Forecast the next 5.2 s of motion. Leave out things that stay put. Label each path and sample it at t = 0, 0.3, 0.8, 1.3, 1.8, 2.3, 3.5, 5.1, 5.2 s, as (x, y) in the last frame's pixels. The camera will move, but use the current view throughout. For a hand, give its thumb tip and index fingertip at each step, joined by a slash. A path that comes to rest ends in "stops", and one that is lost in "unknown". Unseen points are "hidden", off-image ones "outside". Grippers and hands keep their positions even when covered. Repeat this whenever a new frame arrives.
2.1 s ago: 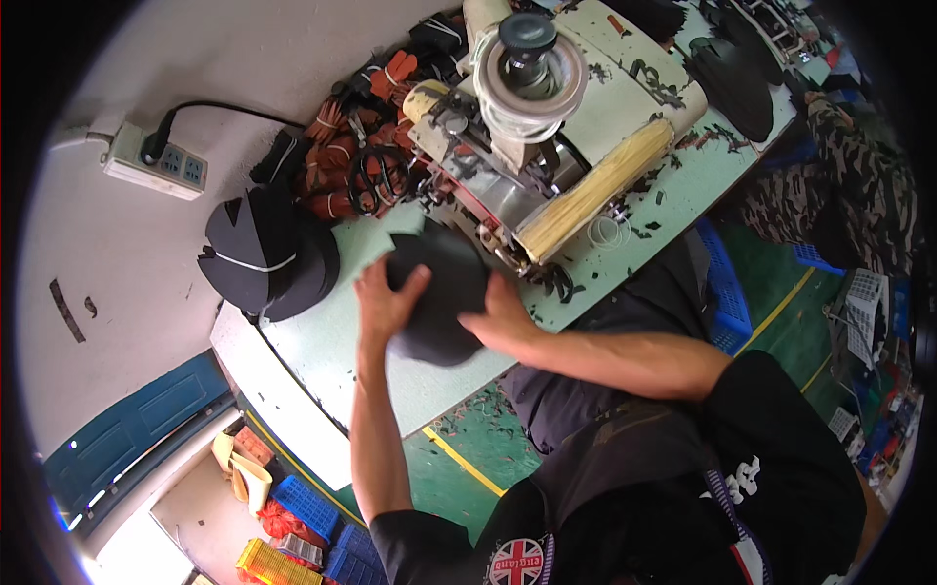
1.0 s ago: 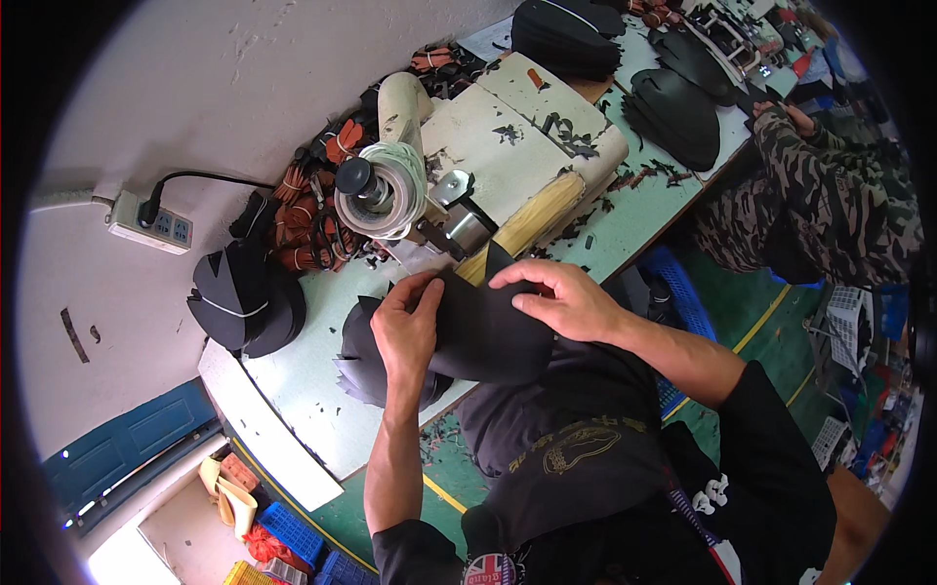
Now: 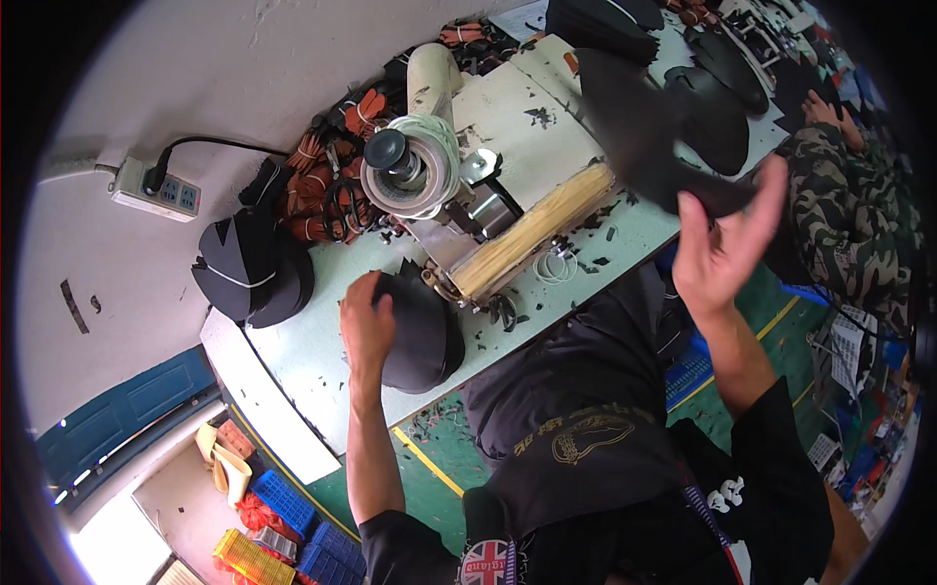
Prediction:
black leather piece: (644, 132) (594, 131) (594, 131) (594, 131) hidden hidden hidden hidden hidden
black leather piece: (413, 331) (413, 331) (509, 307) (525, 293) (601, 137) stops
black leather piece: hidden hidden hidden hidden (420, 336) (420, 336) (420, 336) (491, 331) (498, 320)
left hand: (387, 298)/(379, 277) (379, 320)/(375, 301) (456, 256)/(450, 252) (464, 235)/(456, 235) (403, 267)/(402, 266) (424, 194)/(400, 174) (436, 160)/(405, 174) (439, 299)/(443, 284) (444, 288)/(448, 273)
right hand: (689, 196)/(735, 144) (614, 238)/(593, 217) (541, 272)/(521, 251) (569, 281)/(556, 247) (617, 215)/(600, 195) (481, 310)/(455, 274) (488, 290)/(466, 245) (514, 332)/(514, 248) (520, 316)/(522, 237)

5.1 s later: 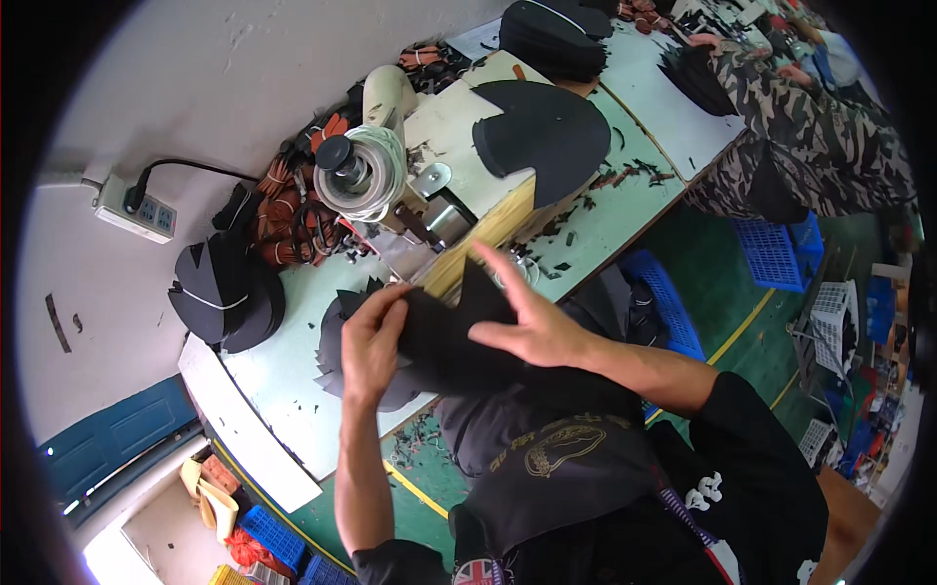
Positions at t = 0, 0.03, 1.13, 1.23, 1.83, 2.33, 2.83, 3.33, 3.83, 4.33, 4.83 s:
black leather piece: (454, 339) (460, 328) (547, 130) (547, 130) (547, 130) (547, 130) hidden hidden hidden hidden hidden
black leather piece: hidden hidden (377, 352) (377, 352) (476, 318) (492, 301) (558, 131) (558, 131) (558, 131) hidden hidden
black leather piece: hidden hidden hidden hidden hidden hidden (378, 352) (481, 320) (505, 285) (555, 129) (555, 129)
black leather piece: hidden hidden hidden hidden hidden hidden hidden hidden hidden (372, 353) (447, 381)
left hand: (402, 314)/(406, 299) (406, 302)/(410, 288) (341, 341)/(324, 323) (336, 347)/(317, 332) (416, 269)/(409, 267) (412, 250)/(406, 248) (351, 360)/(341, 342) (416, 267)/(409, 268) (390, 263)/(383, 256) (329, 353)/(303, 341) (387, 332)/(388, 320)
right hand: (476, 339)/(471, 256) (482, 323)/(477, 244) (626, 182)/(632, 135) (598, 194)/(571, 162) (501, 278)/(477, 258) (534, 287)/(529, 238) (562, 260)/(535, 242) (497, 271)/(476, 256) (559, 256)/(581, 197) (532, 291)/(513, 280) (489, 375)/(460, 351)

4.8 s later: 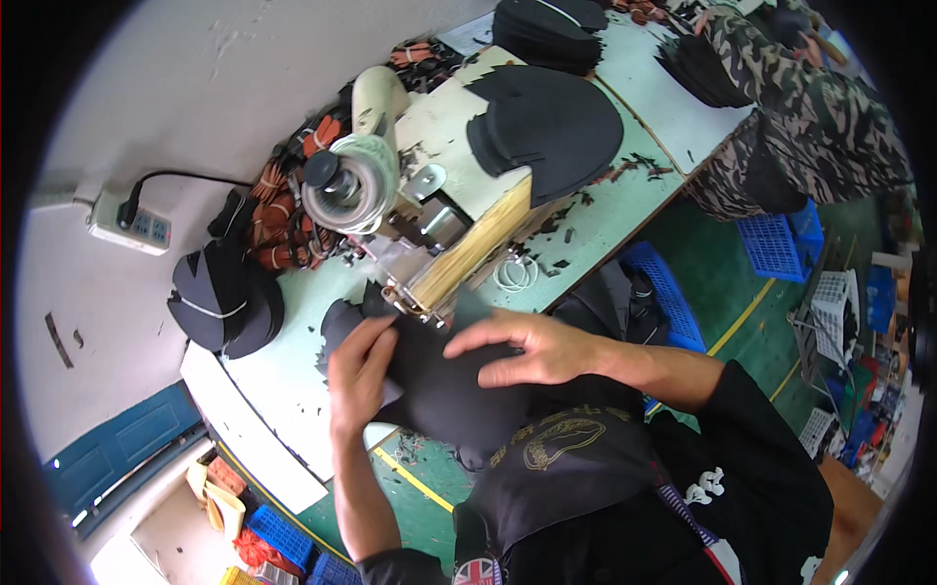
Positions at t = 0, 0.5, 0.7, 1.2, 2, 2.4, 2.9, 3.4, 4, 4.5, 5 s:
black leather piece: (447, 383) (473, 308) (475, 297) (528, 109) (528, 109) (528, 109) hidden hidden hidden hidden hidden
black leather piece: hidden hidden hidden (383, 353) (480, 309) (561, 213) (553, 119) (553, 119) hidden hidden hidden
black leather piece: hidden hidden hidden hidden hidden (389, 349) (431, 376) (474, 306) (550, 109) stops
black leather piece: hidden hidden hidden hidden hidden hidden hidden hidden (381, 353) (424, 372) (476, 313)
left hand: (385, 336)/(385, 324) (408, 267)/(401, 270) (418, 249)/(408, 251) (345, 332)/(328, 318) (411, 258)/(402, 263) (360, 302)/(349, 288) (384, 335)/(390, 320) (411, 255)/(403, 261) (348, 344)/(325, 325) (384, 346)/(386, 334) (409, 266)/(403, 270)
right hand: (487, 377)/(458, 354) (494, 255)/(474, 247) (513, 278)/(497, 258) (600, 194)/(576, 152) (497, 260)/(477, 248) (614, 223)/(669, 152) (504, 360)/(475, 342) (503, 257)/(482, 244) (605, 192)/(578, 164) (490, 368)/(470, 356) (487, 252)/(464, 240)

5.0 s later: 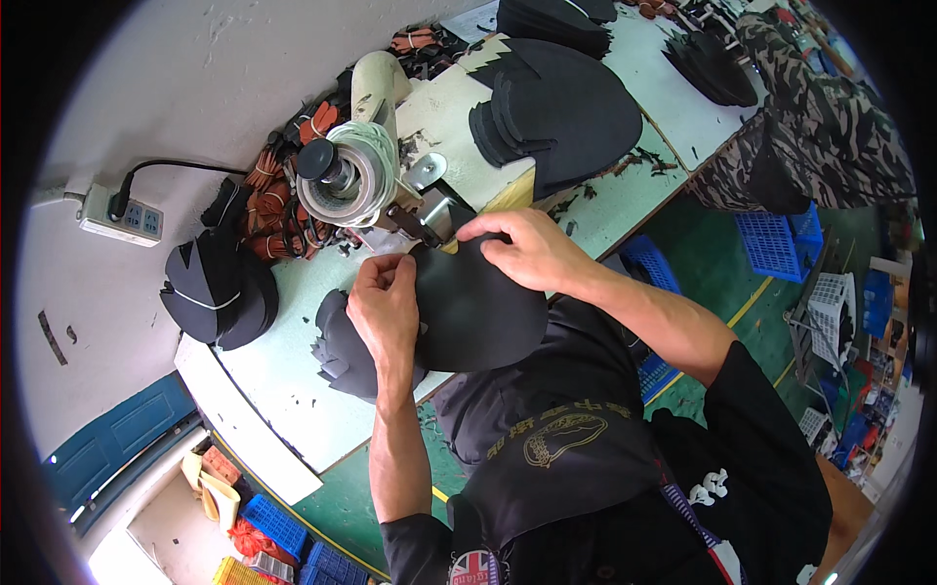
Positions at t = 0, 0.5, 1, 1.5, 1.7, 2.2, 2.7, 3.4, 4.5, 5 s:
black leather piece: (476, 304) (565, 206) (564, 109) (564, 109) (564, 109) (564, 109) hidden hidden hidden hidden
black leather piece: hidden (381, 340) (381, 340) (450, 350) (474, 314) (492, 294) (568, 109) (568, 109) hidden hidden
black leather piece: hidden hidden hidden hidden hidden hidden (379, 342) (477, 299) (566, 106) (566, 106)
black leather piece: hidden hidden hidden hidden hidden hidden hidden hidden (455, 320) (476, 286)
left hand: (408, 256)/(401, 260) (357, 288)/(347, 277) (337, 336)/(322, 327) (400, 297)/(405, 285) (407, 262)/(401, 261) (400, 250)/(396, 244) (351, 344)/(342, 332) (408, 250)/(400, 254) (401, 277)/(399, 269) (415, 241)/(404, 241)
right hand: (489, 243)/(465, 230) (626, 216)/(661, 147) (521, 303)/(501, 303) (491, 339)/(463, 320) (499, 270)/(476, 251) (544, 282)/(538, 229) (554, 265)/(530, 253) (497, 249)/(474, 238) (494, 311)/(470, 293) (520, 280)/(500, 252)

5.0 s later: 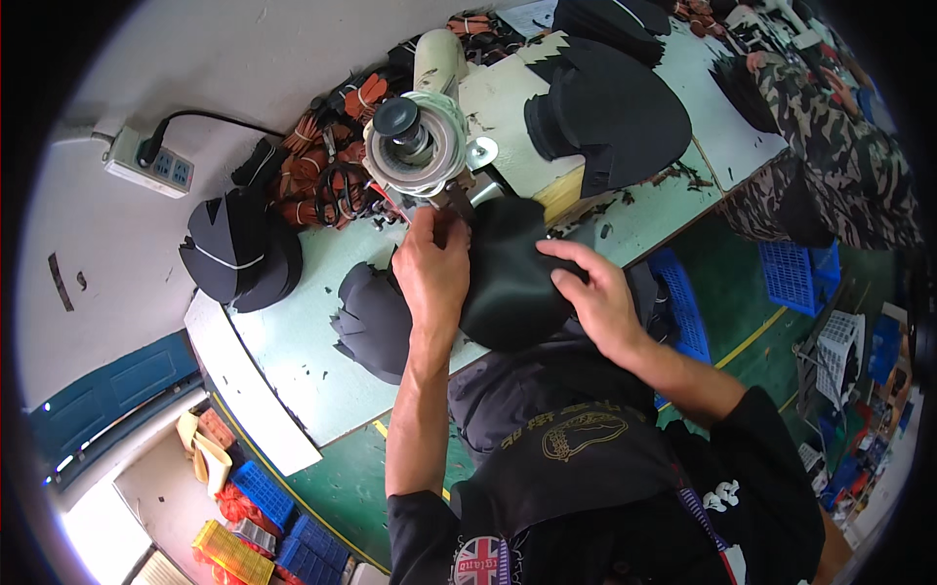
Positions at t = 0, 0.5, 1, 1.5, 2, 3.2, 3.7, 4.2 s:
black leather piece: (512, 275) (623, 111) (623, 111) (623, 111) hidden hidden hidden hidden
black leather piece: hidden (405, 319) (500, 295) (525, 289) (627, 113) hidden hidden hidden
black leather piece: hidden hidden hidden hidden (406, 324) (661, 132) (620, 113) (620, 113)
black leather piece: hidden hidden hidden hidden hidden (408, 317) (470, 333) (511, 290)
left hand: (456, 223)/(443, 222) (375, 306)/(364, 290) (446, 246)/(440, 242) (439, 225)/(436, 219) (403, 329)/(401, 312) (369, 284)/(354, 268) (433, 291)/(437, 284) (447, 229)/(438, 234)
right hand: (556, 274)/(540, 244) (648, 199)/(627, 170) (534, 268)/(512, 245) (577, 271)/(582, 218) (598, 267)/(572, 248) (713, 201)/(734, 157) (524, 337)/(501, 319) (531, 235)/(509, 216)

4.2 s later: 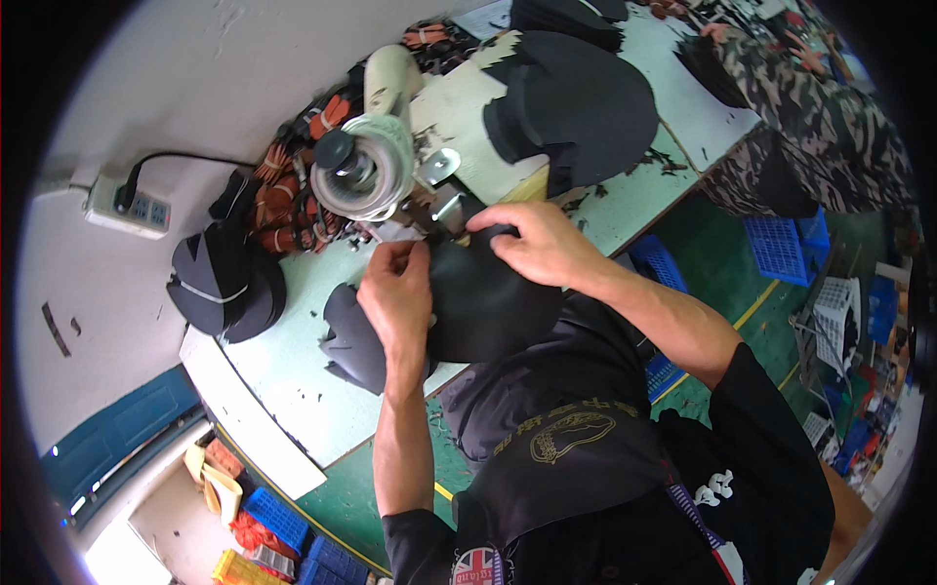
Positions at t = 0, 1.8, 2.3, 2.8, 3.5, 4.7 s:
black leather piece: (490, 295) (580, 102) hidden hidden hidden hidden
black leather piece: hidden (527, 272) (595, 105) (595, 105) hidden hidden
black leather piece: hidden hidden (386, 342) (488, 299) (664, 120) (589, 100)
black leather piece: hidden hidden hidden hidden (393, 333) (501, 282)
left hand: (419, 242)/(412, 247) (399, 239)/(397, 234) (366, 340)/(365, 326) (422, 252)/(415, 254) (354, 295)/(339, 273) (427, 229)/(421, 236)
right hand: (504, 239)/(480, 223) (568, 268)/(578, 208) (543, 306)/(517, 301) (504, 250)/(484, 234) (688, 192)/(717, 134) (532, 259)/(514, 234)

